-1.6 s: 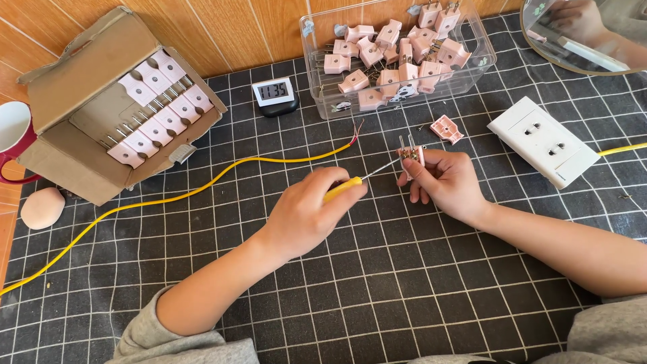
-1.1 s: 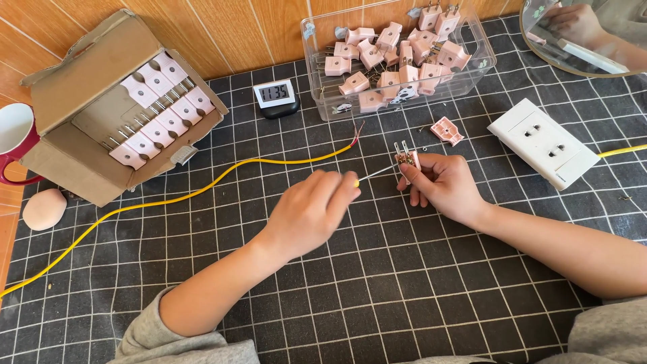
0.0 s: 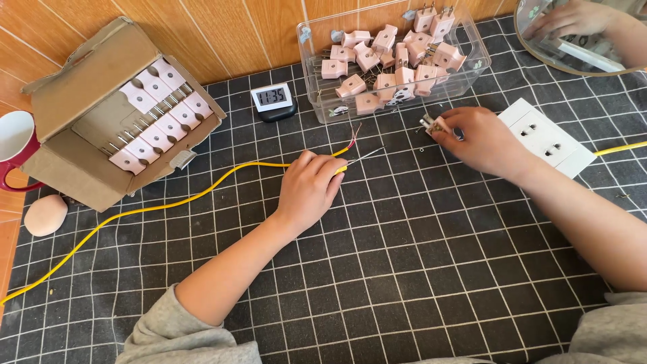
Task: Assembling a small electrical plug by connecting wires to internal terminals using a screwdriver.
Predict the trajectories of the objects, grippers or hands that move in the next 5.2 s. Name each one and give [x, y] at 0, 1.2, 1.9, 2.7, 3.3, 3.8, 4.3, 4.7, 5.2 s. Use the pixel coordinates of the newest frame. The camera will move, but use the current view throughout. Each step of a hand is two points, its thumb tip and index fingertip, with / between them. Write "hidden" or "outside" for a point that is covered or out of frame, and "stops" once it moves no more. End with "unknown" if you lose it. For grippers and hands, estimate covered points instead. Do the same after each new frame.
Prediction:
yellow-handled screwdriver: [345, 167] [336, 172] [336, 172] [336, 172] [345, 152] [334, 166] stops
pink two-pin plug: [437, 126] [391, 191] [380, 191] [390, 176] [387, 180] [410, 160] [393, 176] [388, 179] [382, 181]
left hand: [341, 174]/[343, 165] [376, 216]/[366, 176] [373, 209]/[367, 175] [386, 219]/[387, 180] [358, 192]/[348, 165] [370, 207]/[380, 196] [364, 205]/[369, 201] [352, 205]/[361, 202] [352, 204]/[355, 200]
right hand: [432, 132]/[436, 134] [386, 188]/[374, 196] [388, 185]/[364, 184] [388, 187]/[375, 178] [390, 192]/[382, 160] [415, 156]/[396, 157] [389, 178]/[382, 171] [385, 189]/[377, 176] [386, 194]/[374, 177]

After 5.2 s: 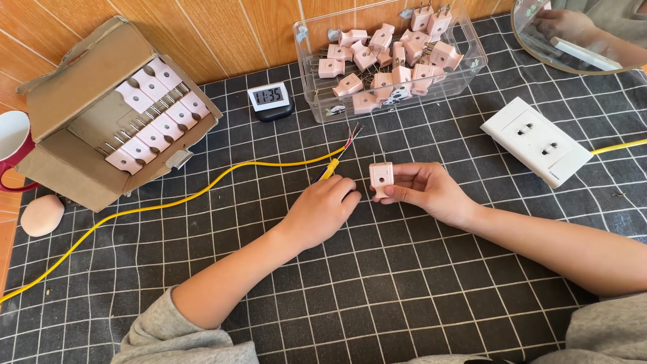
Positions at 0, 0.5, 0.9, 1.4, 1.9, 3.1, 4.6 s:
pink two-pin plug: [381, 178] [375, 182] [371, 188] [370, 193] [370, 194] [365, 187] [376, 203]
left hand: [351, 202]/[354, 198] [366, 198]/[371, 193] [372, 201]/[374, 199] [377, 207]/[372, 179] [375, 201]/[376, 177] [367, 192]/[369, 185] [378, 213]/[372, 191]
right hand: [385, 191]/[372, 174] [381, 200]/[368, 177] [377, 206]/[366, 182] [376, 210]/[362, 190] [378, 209]/[366, 190] [399, 187]/[394, 183] [384, 195]/[375, 201]

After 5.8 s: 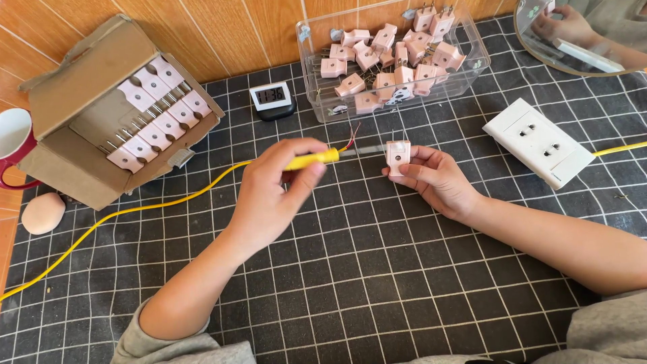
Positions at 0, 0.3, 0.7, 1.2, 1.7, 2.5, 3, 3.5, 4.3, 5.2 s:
yellow-handled screwdriver: [330, 156] [346, 181] [352, 186] [353, 187] [342, 183] [338, 180] [346, 181] [338, 179] [341, 179] [336, 199]
pink two-pin plug: [398, 157] [397, 157] [395, 159] [390, 160] [388, 160] [388, 160] [386, 160] [385, 161] [386, 165] [408, 166]
left hand: [319, 163]/[327, 145] [342, 190]/[344, 178] [347, 194]/[349, 188] [348, 198]/[348, 184] [343, 191]/[337, 172] [344, 189]/[340, 158] [344, 191]/[361, 183] [333, 181]/[334, 154] [336, 192]/[337, 180] [344, 184]/[363, 198]
right hand: [400, 168]/[394, 156] [397, 170]/[394, 158] [396, 172]/[395, 161] [391, 179]/[392, 166] [390, 178]/[392, 165] [390, 176]/[391, 164] [389, 176]/[390, 165] [389, 175]/[389, 166] [390, 178]/[392, 168] [405, 183]/[419, 162]

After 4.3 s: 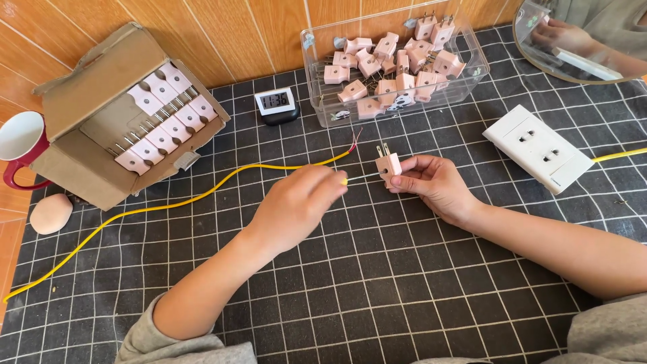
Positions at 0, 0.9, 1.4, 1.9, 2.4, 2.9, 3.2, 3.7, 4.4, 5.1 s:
yellow-handled screwdriver: [345, 181] [340, 200] [362, 184] [366, 174] [343, 191] stops
pink two-pin plug: [388, 168] [409, 168] [398, 162] [409, 157] [359, 197] [130, 121] [145, 122] [135, 114] [124, 107] [125, 113]
left hand: [339, 193]/[341, 182] [347, 185]/[366, 199] [351, 195]/[356, 182] [358, 190]/[360, 172] [360, 210]/[357, 193] [138, 126]/[119, 119] [146, 130]/[131, 121] [140, 123]/[117, 108] [167, 150]/[139, 116] [270, 166]/[263, 153]
right hand: [392, 181]/[394, 172] [407, 186]/[420, 165] [400, 181]/[409, 166] [401, 177]/[408, 156] [383, 245]/[377, 201] [379, 221]/[371, 209] [379, 218]/[370, 211] stops

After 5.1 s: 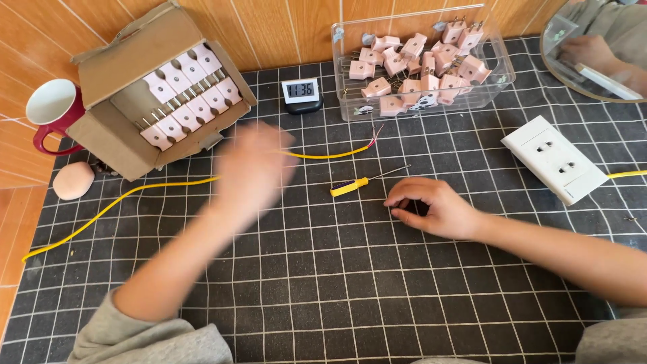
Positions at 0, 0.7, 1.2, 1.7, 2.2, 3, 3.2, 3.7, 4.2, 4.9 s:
yellow-handled screwdriver: [362, 182] [360, 181] [361, 188] [348, 158] [362, 178] [362, 181] [362, 180] [355, 183] [358, 175] [352, 177]
pink two-pin plug: [361, 70] [356, 70] [372, 41] [429, 178] [424, 160] [416, 161] [417, 163] [421, 169] [425, 160] [415, 167]
left hand: [293, 152]/[286, 140] [355, 205]/[359, 189] [351, 200]/[360, 196] [344, 168]/[347, 151] [351, 185]/[364, 175] [348, 193]/[364, 179] [343, 190]/[363, 177] [351, 178]/[362, 182] [349, 176]/[360, 169] [340, 169]/[351, 170]
right hand: [391, 211]/[386, 206] [357, 81]/[364, 66] [364, 43]/[359, 42] [416, 163]/[424, 169] [431, 175]/[406, 144] [422, 179]/[405, 152] [421, 182]/[409, 155] [419, 190]/[414, 155] [421, 178]/[417, 146] [416, 184]/[411, 159]

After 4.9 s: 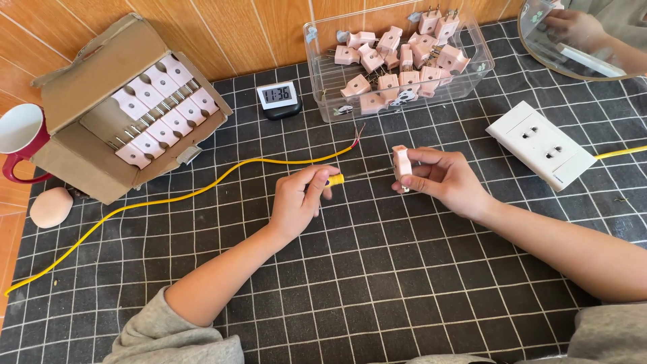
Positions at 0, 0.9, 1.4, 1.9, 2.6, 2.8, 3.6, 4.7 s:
left hand: [323, 172]/[335, 172] [336, 180]/[340, 163] [333, 173]/[341, 167] [337, 178]/[343, 169] [340, 180]/[345, 171] [335, 174]/[344, 168] [331, 172]/[341, 176] [329, 172]/[337, 178]
right hand: [403, 181]/[397, 155] [402, 181]/[395, 158] [402, 180]/[394, 157] [401, 179]/[394, 157] [400, 178]/[393, 157] [399, 177]/[393, 156] [400, 176]/[393, 157] [407, 164]/[399, 153]

